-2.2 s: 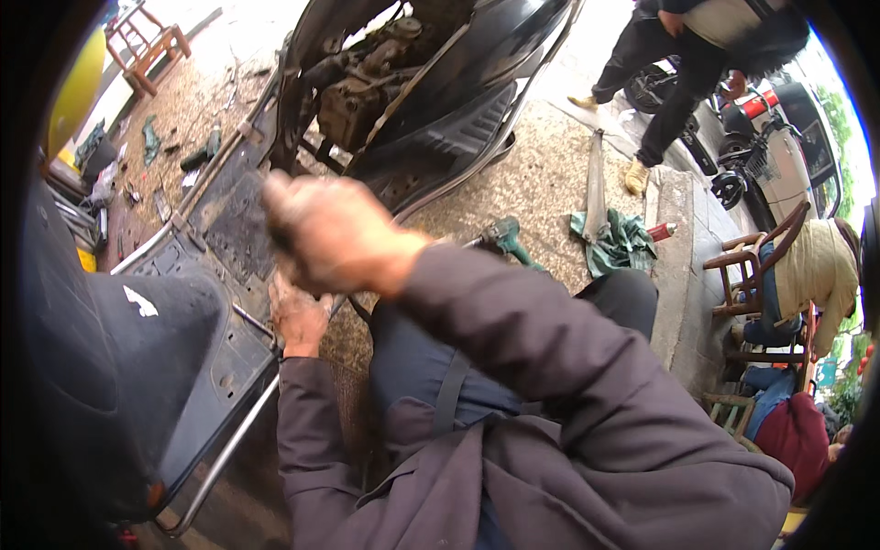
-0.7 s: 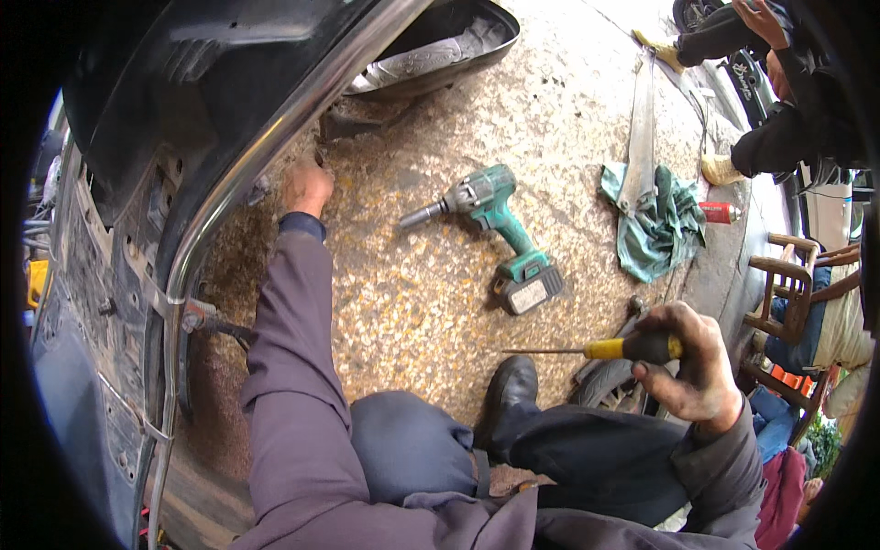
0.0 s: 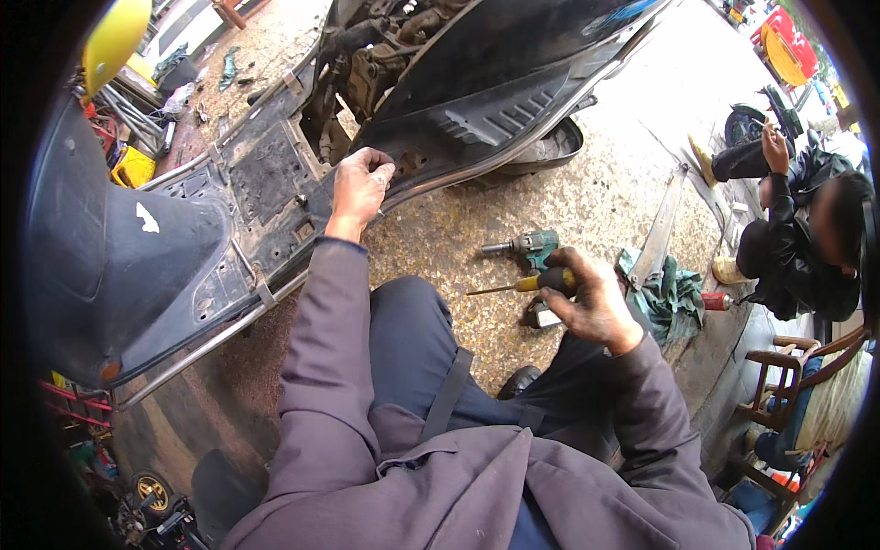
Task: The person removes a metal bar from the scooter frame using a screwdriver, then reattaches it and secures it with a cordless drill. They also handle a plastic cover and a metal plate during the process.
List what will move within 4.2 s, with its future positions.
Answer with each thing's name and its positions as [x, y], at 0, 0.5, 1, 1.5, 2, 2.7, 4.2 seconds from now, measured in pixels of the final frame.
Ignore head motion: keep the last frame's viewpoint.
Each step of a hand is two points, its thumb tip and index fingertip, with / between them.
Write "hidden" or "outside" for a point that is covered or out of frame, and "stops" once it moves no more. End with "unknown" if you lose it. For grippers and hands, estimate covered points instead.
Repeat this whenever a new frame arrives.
yellow and black screwdriver: [527, 283] [544, 288] [535, 288] [531, 291] [533, 280] [388, 161] [347, 158]
left hand: [391, 167]/[389, 165] [397, 171]/[393, 165] [381, 158]/[381, 157] [393, 164]/[392, 162] [390, 165]/[384, 157] [411, 196]/[392, 170] [409, 199]/[402, 174]
right hand: [550, 293]/[553, 262] [564, 299]/[569, 270] [554, 301]/[562, 266] [551, 303]/[558, 272] [555, 285]/[562, 249] [410, 163]/[404, 125] [315, 131]/[317, 100]

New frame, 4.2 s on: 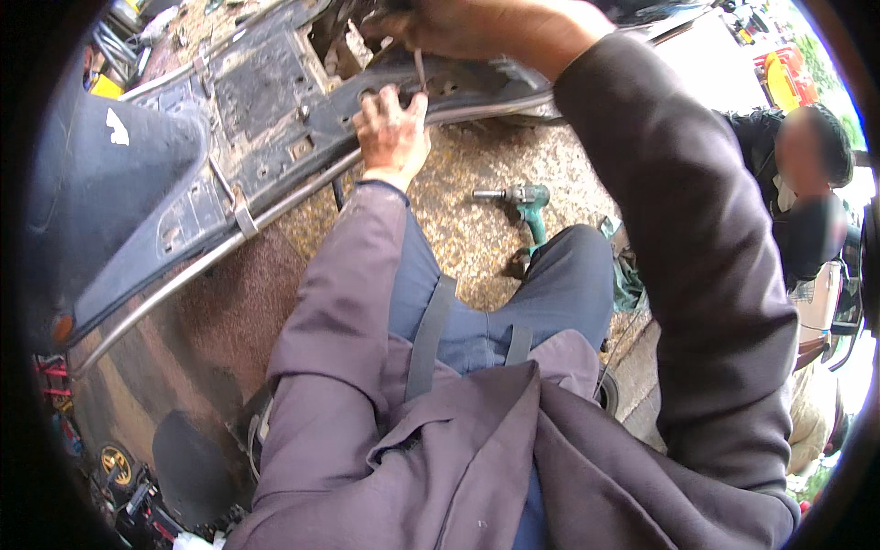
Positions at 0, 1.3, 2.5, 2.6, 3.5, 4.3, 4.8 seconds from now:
yellow and black screwdriver: [417, 52] [385, 53] [392, 41] [403, 38] [312, 45] [276, 58] [327, 58]
left hand: [420, 127]/[419, 100] [421, 124]/[420, 99] [433, 105]/[432, 97] [433, 106]/[433, 97] [275, 8]/[297, 11] outside/[254, 14] outside
right hand: [387, 15]/outside [361, 39]/[327, 16] [379, 9]/outside [393, 3]/outside [336, 76]/[322, 29] [513, 85]/[527, 90] [520, 90]/[537, 95]

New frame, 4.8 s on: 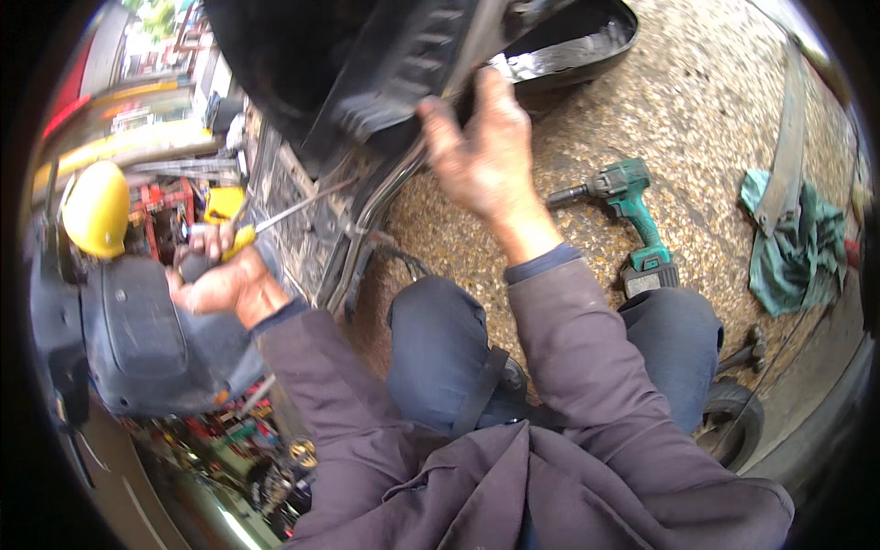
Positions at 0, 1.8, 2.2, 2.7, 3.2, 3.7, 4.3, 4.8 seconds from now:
yellow and black screwdriver: [247, 235] [256, 241] [315, 397] [478, 362] [506, 317] [481, 338] [474, 357] [476, 335]
left hand: [165, 272]/[181, 252] [193, 265]/[201, 250] [275, 398]/[275, 390] [388, 395]/[381, 388] [301, 423]/[304, 419] [329, 463]/[333, 460] [355, 495]/[357, 491] [340, 443]/[343, 441]
right hand: [431, 108]/[467, 91] [467, 73]/[488, 70] [455, 123]/[484, 117] [449, 347]/[448, 349] [497, 344]/[495, 297] [483, 363]/[483, 321] [479, 377]/[476, 348] [479, 359]/[479, 327]

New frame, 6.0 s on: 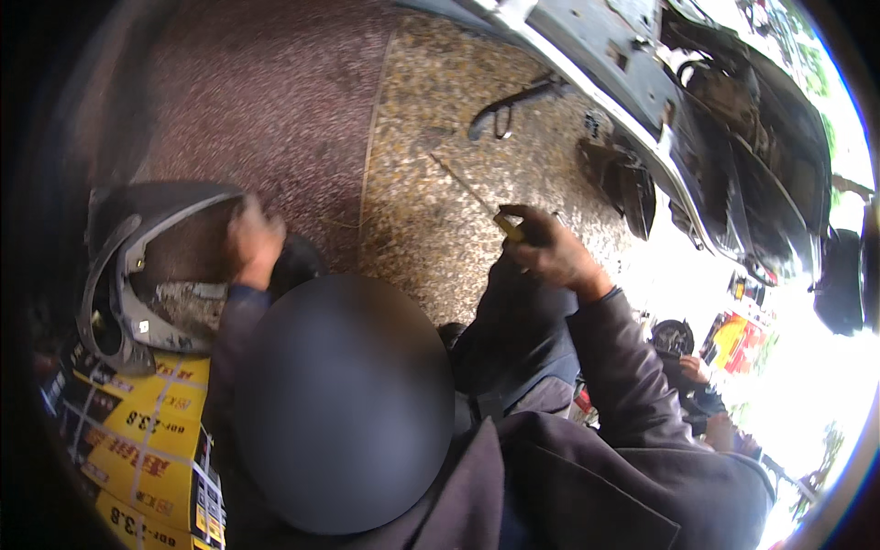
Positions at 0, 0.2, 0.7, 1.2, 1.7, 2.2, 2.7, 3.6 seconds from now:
yellow and black screwdriver: [505, 224] [574, 209] [601, 201] [604, 231] [604, 242] [592, 248] [588, 225] [458, 144]
left hand: [272, 218]/[253, 201] [219, 271]/[203, 260] [210, 326]/[195, 320] [517, 188]/[516, 165] [566, 143]/[568, 125] [560, 173]/[558, 165] [493, 80]/[485, 86] outside/[437, 5]
right hand: [511, 250]/[504, 216] [580, 223]/[576, 204] [600, 207]/[599, 194] [610, 237]/[610, 238] [605, 253]/[603, 255] [594, 259]/[593, 252] [595, 246]/[595, 230] [460, 170]/[455, 158]

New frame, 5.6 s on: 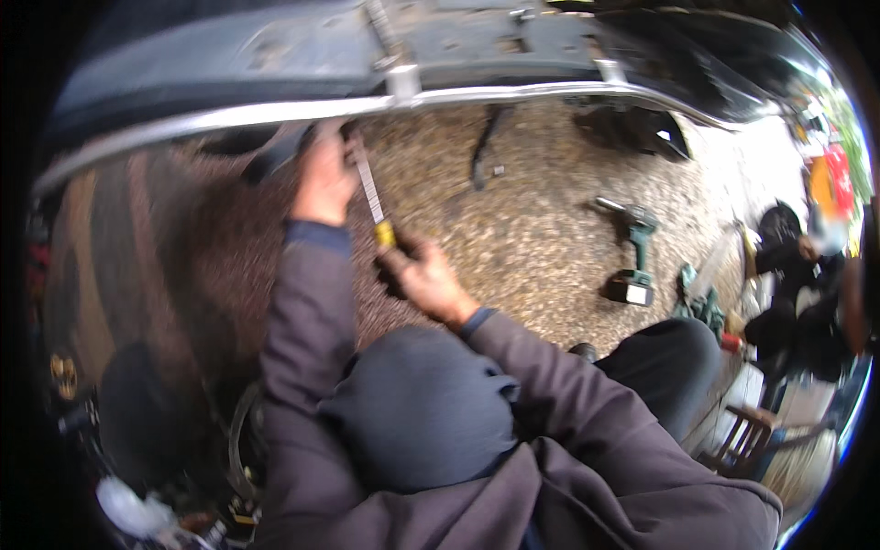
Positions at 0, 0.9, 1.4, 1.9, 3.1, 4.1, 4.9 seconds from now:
yellow and black screwdriver: [384, 231] [389, 227] [387, 225] [395, 222] [384, 227] [407, 225] [438, 226]
small metal screw: hidden [367, 110] [363, 96] [372, 90] hidden hidden hidden
left hand: [339, 121]/[341, 121] [356, 97]/[366, 99] [349, 98]/[356, 94] [358, 92]/[352, 90] [360, 96]/[356, 88] [341, 92]/[343, 91] [326, 103]/[335, 105]
right hand: [380, 249]/[377, 244] [388, 241]/[384, 242] [388, 236]/[383, 244] [394, 236]/[390, 230] [385, 210]/[378, 227] [403, 216]/[403, 231] [435, 223]/[431, 238]

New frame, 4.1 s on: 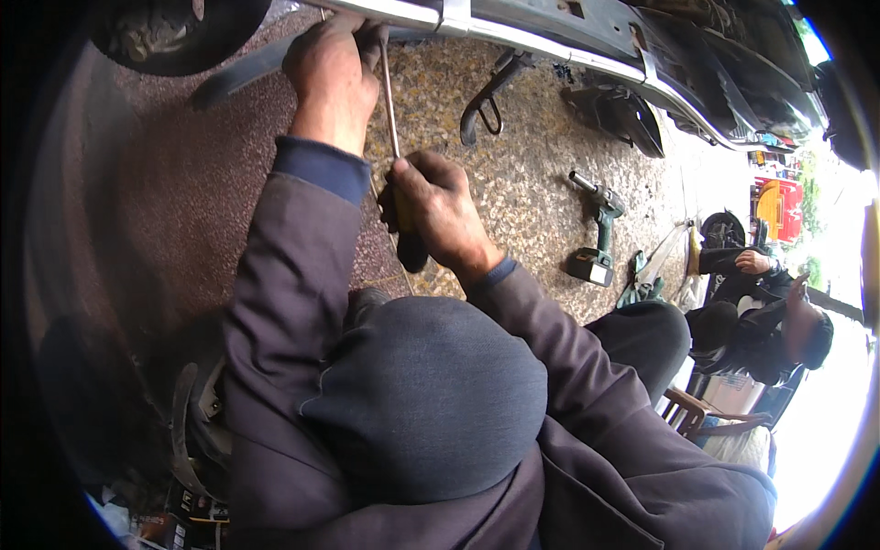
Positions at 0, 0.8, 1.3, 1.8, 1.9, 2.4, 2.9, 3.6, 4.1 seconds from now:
yellow and black screwdriver: [399, 172] [428, 178] [420, 160] [396, 187] [398, 182] [383, 170] [400, 169] [390, 148] [391, 145]
small metal screw: hidden hidden hidden [320, 63] [328, 61] [340, 49] [380, 34] hidden hidden
left hand: [348, 2]/[348, 3] [325, 11]/[331, 18] [366, 65]/[374, 62] [315, 70]/[321, 67] [323, 69]/[325, 70] [333, 41]/[337, 48] [378, 20]/[388, 30] [374, 9]/[388, 17] [381, 10]/[394, 20]
right hand: [398, 160]/[391, 179] [428, 174]/[417, 191] [422, 162]/[418, 177] [400, 183]/[401, 194] [402, 183]/[397, 188] [380, 168]/[373, 184] [394, 153]/[386, 171] [386, 131]/[376, 149] [385, 125]/[377, 141]

